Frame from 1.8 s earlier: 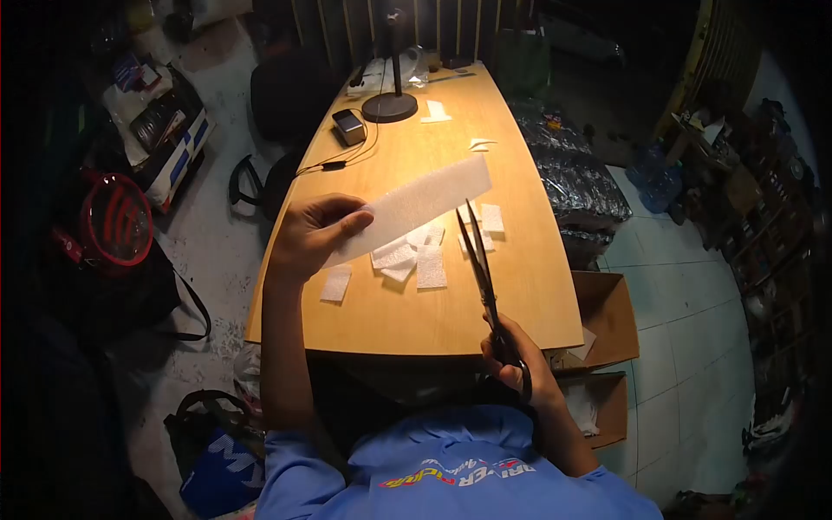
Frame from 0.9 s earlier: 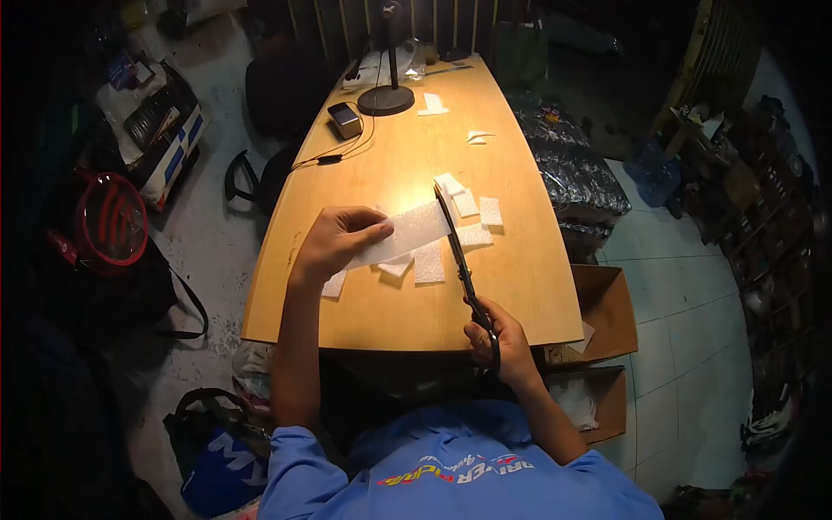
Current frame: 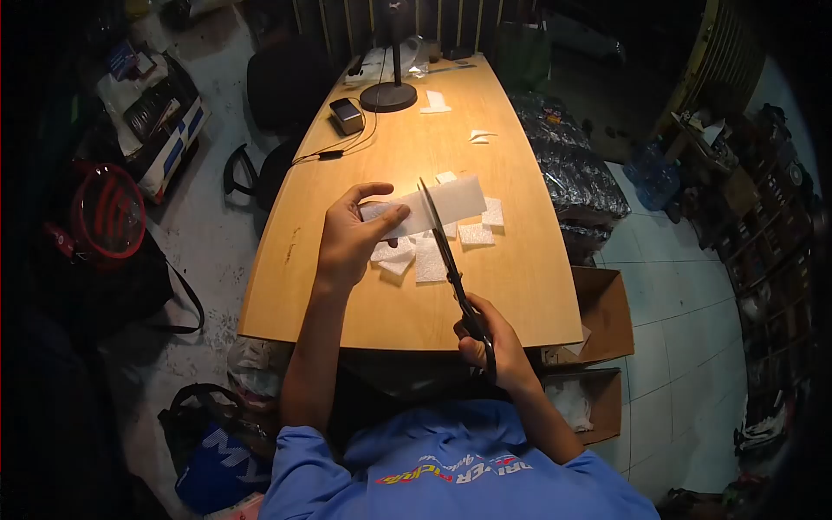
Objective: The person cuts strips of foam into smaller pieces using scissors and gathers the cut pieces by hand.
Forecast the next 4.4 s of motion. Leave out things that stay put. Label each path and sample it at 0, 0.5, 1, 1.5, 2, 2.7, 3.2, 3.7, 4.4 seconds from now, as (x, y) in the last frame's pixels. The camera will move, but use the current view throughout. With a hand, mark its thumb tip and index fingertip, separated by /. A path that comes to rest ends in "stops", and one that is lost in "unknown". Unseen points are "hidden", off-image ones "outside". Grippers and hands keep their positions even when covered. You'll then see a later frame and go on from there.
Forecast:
black scissors: (454, 277) (461, 271) (468, 268) (533, 244) (517, 176) (516, 195) stops
short white foam strip: (420, 211) (418, 209) (406, 201) (336, 265) (343, 266) hidden hidden hidden hidden
bunch of white foam pieces: (395, 255) (395, 255) (395, 255) (395, 255) (395, 255) (402, 234) (416, 225) (420, 219) (414, 241)
bunch of white foam pieces: (473, 225) (473, 225) (473, 225) (473, 225) (473, 225) (462, 209) (435, 213) (457, 200) (458, 239)
left hand: (406, 210)/(393, 191) (406, 200)/(404, 196) (390, 201)/(393, 200) (339, 247)/(340, 223) (354, 278)/(329, 255) (414, 222)/(379, 190) (434, 255)/(411, 199) (431, 241)/(414, 197) (423, 256)/(405, 216)
right hand: (456, 344)/(461, 300) (459, 327)/(464, 298) (467, 321)/(468, 293) (528, 293)/(547, 260) (523, 205)/(530, 186) (460, 206)/(479, 158) (427, 242)/(437, 202) (449, 210)/(459, 191) (455, 253)/(463, 226)

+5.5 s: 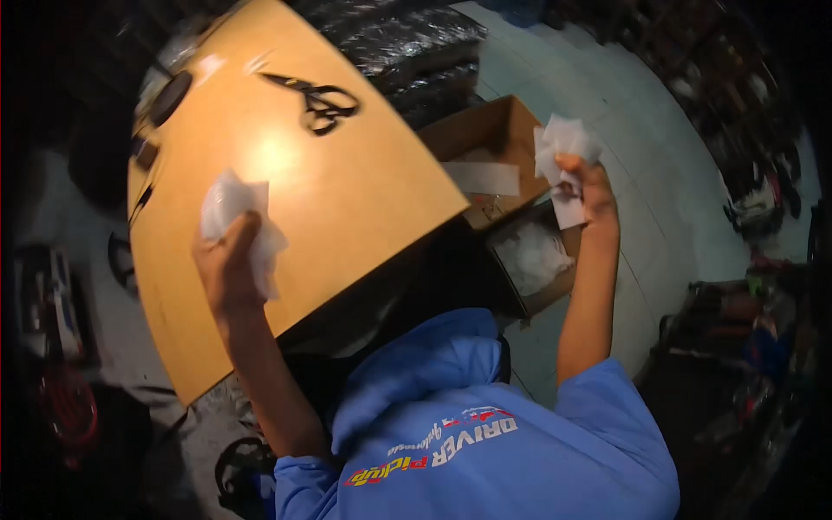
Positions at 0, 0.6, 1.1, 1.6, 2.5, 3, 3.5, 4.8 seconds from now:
bunch of white foam pieces: (242, 221) (493, 284) (539, 257) (537, 282) (550, 245) hidden hidden hidden
bunch of white foam pieces: (566, 153) (567, 249) (567, 232) (567, 232) (567, 232) hidden hidden hidden
long white foam sheet: (481, 178) (481, 178) (481, 178) (481, 178) (481, 178) (481, 178) hidden (196, 150)
left hand: (250, 217)/(244, 195) (520, 281)/(512, 267) (556, 257)/(554, 234) (560, 282)/(542, 246) (476, 208)/(489, 184) (472, 168)/(480, 158) unknown
right hand: (558, 159)/(554, 150) (562, 250)/(573, 252) (572, 249)/(552, 235) (553, 264)/(537, 267) (541, 247)/(537, 247) (449, 164)/(456, 162) unknown

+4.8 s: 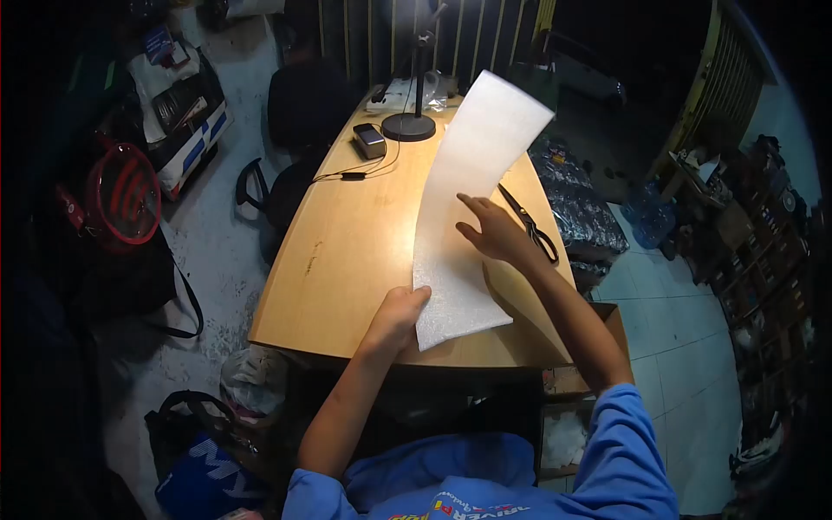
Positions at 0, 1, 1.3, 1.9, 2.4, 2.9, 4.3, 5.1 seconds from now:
black scissors: (529, 225) (524, 219) (527, 228) (542, 404) (507, 371) (502, 371) (496, 359) (481, 340)
long white foam sheet: (462, 201) (450, 251) (449, 253) (456, 250) (461, 255) (454, 254) (452, 263) (441, 269)
left hand: (428, 287)/(439, 293) (452, 333)/(440, 318) (451, 331)/(439, 314) (473, 318)/(458, 303) (479, 328)/(465, 306) (478, 321)/(468, 310) (477, 338)/(468, 319) (462, 351)/(456, 328)
right hand: (460, 228)/(460, 196) (530, 247)/(532, 235) (528, 241)/(540, 247) (551, 461)/(543, 432) (512, 427)/(506, 405) (507, 424)/(503, 406) (493, 390)/(488, 383) (485, 377)/(480, 373)

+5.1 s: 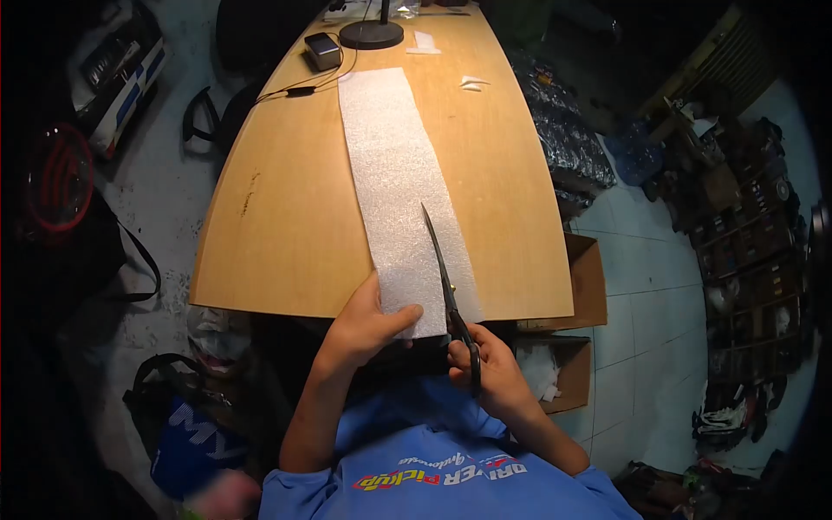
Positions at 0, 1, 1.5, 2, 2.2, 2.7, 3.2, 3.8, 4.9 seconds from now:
black scissors: (449, 292) (428, 269) (426, 259) (418, 258) (413, 251) (415, 242) (409, 237) (413, 235) (423, 217)
long white foam sheet: (402, 195) (380, 196) (379, 197) (380, 199) (374, 197) (370, 205) (362, 213) (368, 217) (377, 207)
left hand: (423, 309)/(416, 277) (410, 324)/(408, 286) (398, 318)/(402, 291) (366, 223)/(363, 217) (364, 223)/(361, 213) (368, 233)/(363, 215) (369, 248)/(365, 223) (376, 267)/(375, 244) (352, 158)/(360, 159)
right hand: (452, 344)/(446, 332) (427, 319)/(426, 315) (420, 312)/(421, 306) (410, 317)/(412, 308) (406, 309)/(413, 301) (412, 297)/(415, 291) (412, 292)/(411, 285) (415, 280)/(415, 280) (419, 271)/(421, 267)

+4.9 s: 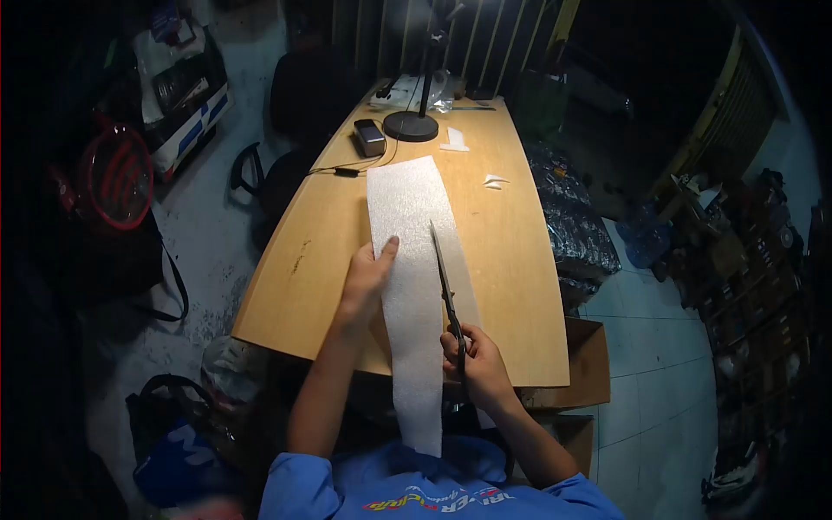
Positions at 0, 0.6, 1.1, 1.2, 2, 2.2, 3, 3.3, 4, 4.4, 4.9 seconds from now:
black scissors: (449, 296) (455, 274) (458, 261) (456, 260) (455, 248) (453, 247) (458, 243) (451, 234) (447, 220) stops
long white foam sheet: (411, 286) (417, 280) (416, 290) (413, 292) (410, 304) (404, 306) (429, 300) (426, 299) (417, 306) (418, 310) (412, 306)
left hand: (396, 244)/(401, 245) (411, 247)/(416, 247) (417, 255)/(421, 256) (418, 257)/(422, 258) (419, 268)/(419, 266) (420, 265)/(416, 264) (414, 228)/(415, 228) (412, 229)/(412, 229) (411, 237)/(414, 238) (410, 239)/(412, 239) (400, 231)/(400, 227)
right hand: (443, 337)/(443, 336) (451, 315)/(453, 317) (456, 301)/(463, 306) (456, 300)/(463, 305) (458, 279)/(459, 284) (461, 283)/(472, 287) (462, 275)/(463, 282) (456, 265)/(460, 273) (461, 250)/(472, 256) (448, 242)/(457, 254) (446, 236)/(451, 251)

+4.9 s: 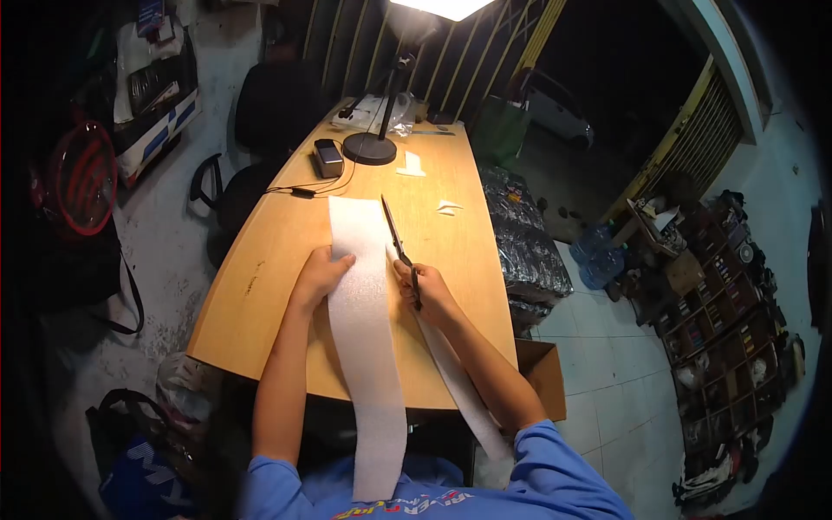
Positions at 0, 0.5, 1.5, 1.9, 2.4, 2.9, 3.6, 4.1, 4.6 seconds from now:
black scissors: (399, 247) (406, 222) (475, 450) (438, 437) (422, 441) (425, 437) (419, 436) (415, 430) (407, 418)
long white foam sheet: (363, 330) (373, 308) (396, 306) (395, 307) (389, 309) (387, 310) (382, 311) (378, 315) (375, 321)
left hand: (352, 256)/(352, 251) (338, 233)/(341, 233) (400, 358)/(376, 329) (400, 361)/(378, 332) (407, 392)/(395, 377) (402, 392)/(393, 378) (404, 397)/(395, 379) (393, 374)/(393, 376) (392, 388)/(392, 393)
right hand: (397, 263)/(402, 277) (394, 259)/(403, 257) (487, 497)/(474, 480) (445, 487)/(438, 468) (420, 492)/(426, 465) (425, 489)/(425, 465) (420, 483)/(421, 467) (412, 478)/(419, 460) (407, 467)/(411, 449)

